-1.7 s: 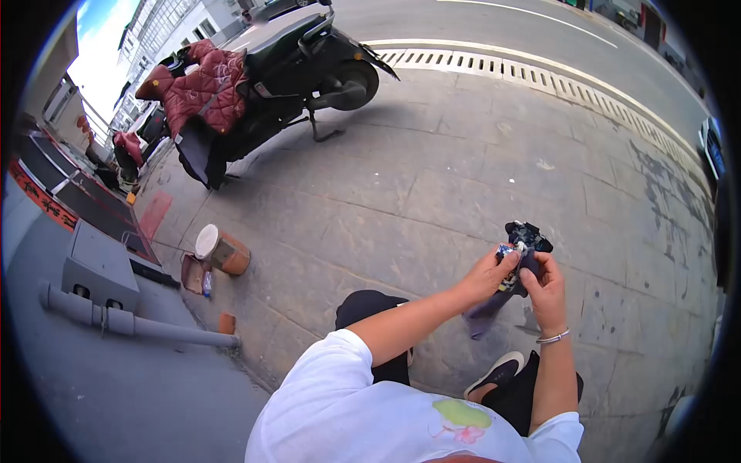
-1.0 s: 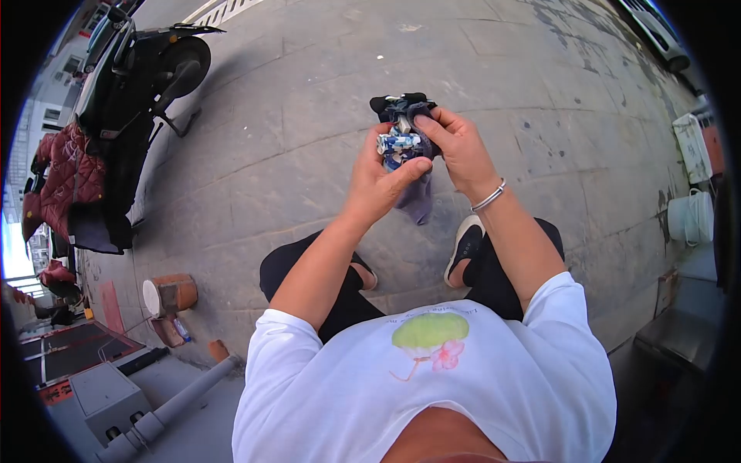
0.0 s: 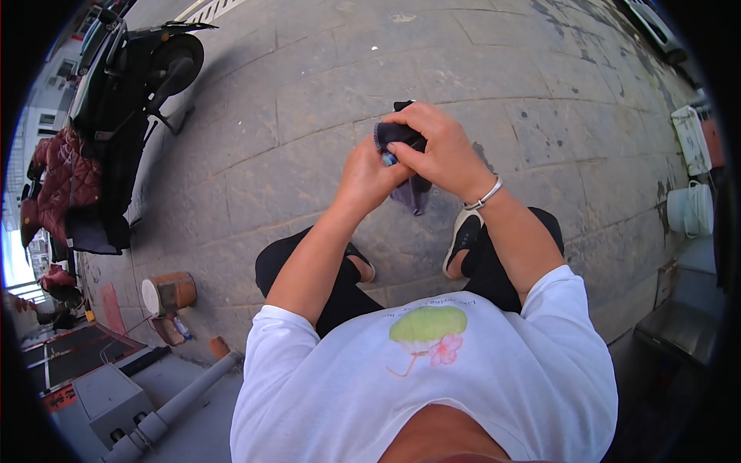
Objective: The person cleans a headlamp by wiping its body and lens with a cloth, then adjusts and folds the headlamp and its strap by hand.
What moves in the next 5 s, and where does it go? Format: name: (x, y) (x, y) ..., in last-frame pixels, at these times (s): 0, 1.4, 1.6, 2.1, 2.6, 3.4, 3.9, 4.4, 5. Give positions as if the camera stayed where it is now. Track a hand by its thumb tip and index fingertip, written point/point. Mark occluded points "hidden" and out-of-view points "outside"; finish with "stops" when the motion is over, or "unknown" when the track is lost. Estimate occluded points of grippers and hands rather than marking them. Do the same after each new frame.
blue camouflage headlamp with strap: (389, 157) (378, 126) (384, 129) (380, 129) (391, 132) (377, 116) (375, 115) (383, 115) (388, 114)
purple-gray cloth: (408, 174) (407, 172) (410, 172) (409, 173) (413, 179) (413, 169) (408, 179) (418, 160) (440, 187)
left hand: (417, 164)/(402, 138) (389, 145)/(368, 114) (391, 149)/(375, 118) (393, 148)/(371, 119) (427, 163)/(385, 115) (383, 121)/(365, 118) (389, 130)/(361, 116) (391, 135)/(369, 112) (386, 141)/(382, 125)
right hand: (397, 147)/(392, 124) (399, 129)/(396, 124) (399, 126)/(401, 122) (401, 126)/(403, 123) (405, 118)/(415, 114) (417, 122)/(423, 113) (404, 152)/(408, 141) (430, 118)/(425, 114) (400, 124)/(384, 112)

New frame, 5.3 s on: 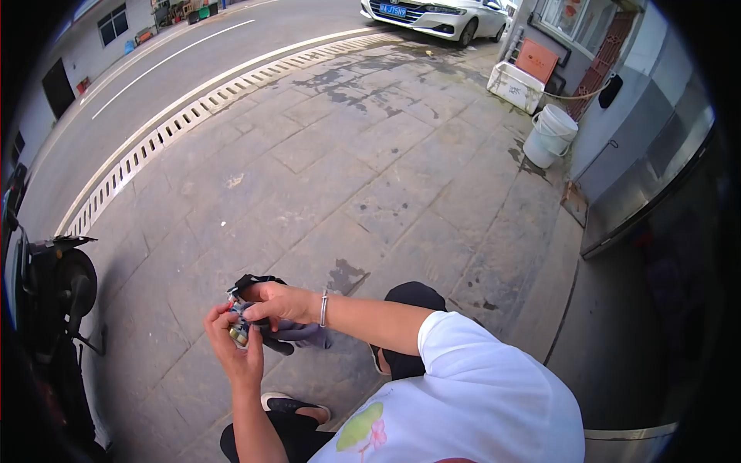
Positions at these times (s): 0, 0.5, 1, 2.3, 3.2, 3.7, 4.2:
purple-gray cloth: (299, 333) (267, 364) (263, 364) (260, 365) (280, 341) (275, 345) (270, 353)
left hand: (252, 327)/(234, 314) (243, 322)/(241, 301) (236, 316)/(230, 297) (229, 316)/(229, 299) (230, 314)/(235, 304) stops
right hand: (247, 315)/(233, 305) (259, 336)/(243, 317) (244, 322)/(244, 304) (245, 321)/(235, 316) stops

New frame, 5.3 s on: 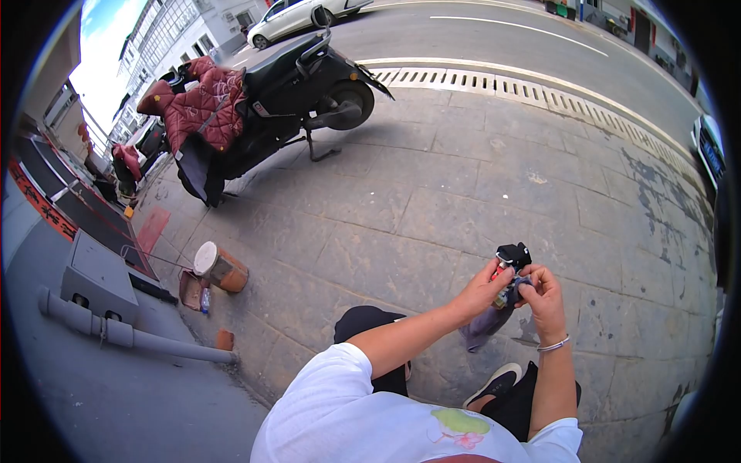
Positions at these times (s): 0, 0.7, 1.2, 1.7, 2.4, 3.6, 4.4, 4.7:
right hand: (521, 286)/(529, 284) (523, 290)/(514, 279) stops

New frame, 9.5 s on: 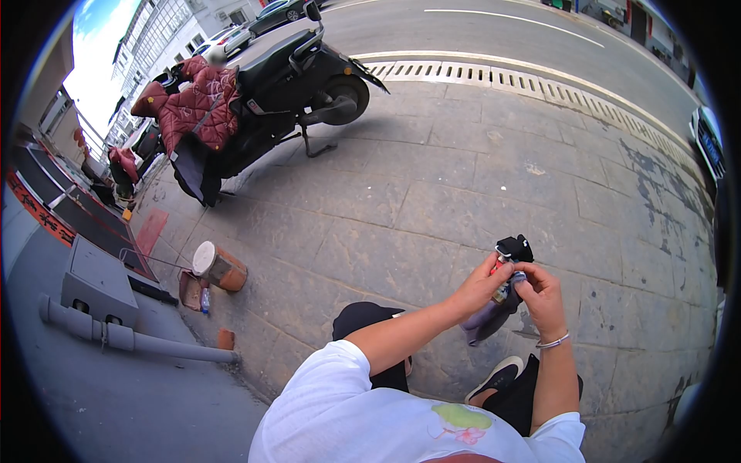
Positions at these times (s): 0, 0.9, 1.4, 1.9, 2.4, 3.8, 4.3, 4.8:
blue camouflage headlamp with strap: (509, 269) (505, 260) (506, 258) (522, 268) (529, 271) (601, 254) (604, 256) (608, 259)
purple-gray cloth: (491, 315) (517, 291) (541, 284) (523, 309) (545, 292) (564, 318) (554, 329) (543, 341)
left hand: (509, 264)/(515, 257) (492, 243)/(504, 257) (494, 239)/(509, 259) (515, 250)/(525, 263) (520, 248)/(534, 278) outside unknown
right hand: (519, 283)/(512, 270) (575, 256)/(568, 252) (590, 261)/(586, 250) (538, 272)/(538, 265) (591, 257)/(584, 249) (605, 255)/(600, 248) unknown

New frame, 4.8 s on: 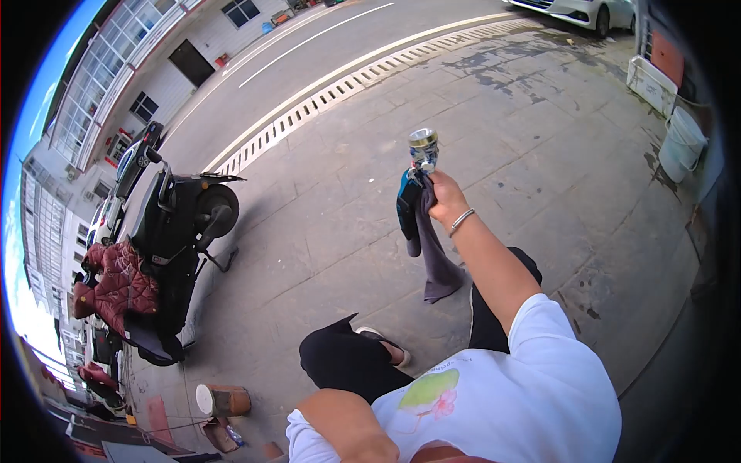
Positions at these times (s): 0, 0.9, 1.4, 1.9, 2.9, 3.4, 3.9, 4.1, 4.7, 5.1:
blue camouflage headlamp with strap: (424, 156) (416, 167) (416, 170) (410, 171) (382, 193) (377, 218) (352, 227) (350, 227) (365, 229) (370, 240)
purple-gray cloth: (434, 249) (412, 257) (413, 252) (422, 247) (407, 244) (410, 249) (403, 229) (400, 230) (394, 265) (398, 271)
left hand: outside (203, 426)/(236, 403) (197, 412)/(252, 393) (248, 416)/(286, 404) (378, 217)/(376, 212) (348, 223)/(351, 206) (336, 226)/(342, 228) (335, 228)/(339, 229) (360, 232)/(361, 228) (367, 239)/(366, 222)
right hand: (423, 165)/(417, 164) (420, 175)/(408, 174) (419, 174)/(404, 175) (412, 175)/(405, 175) (387, 196)/(381, 194) (382, 206)/(378, 204) (397, 180)/(388, 190) (389, 186)/(382, 198) (376, 220)/(371, 209) (377, 226)/(372, 214)

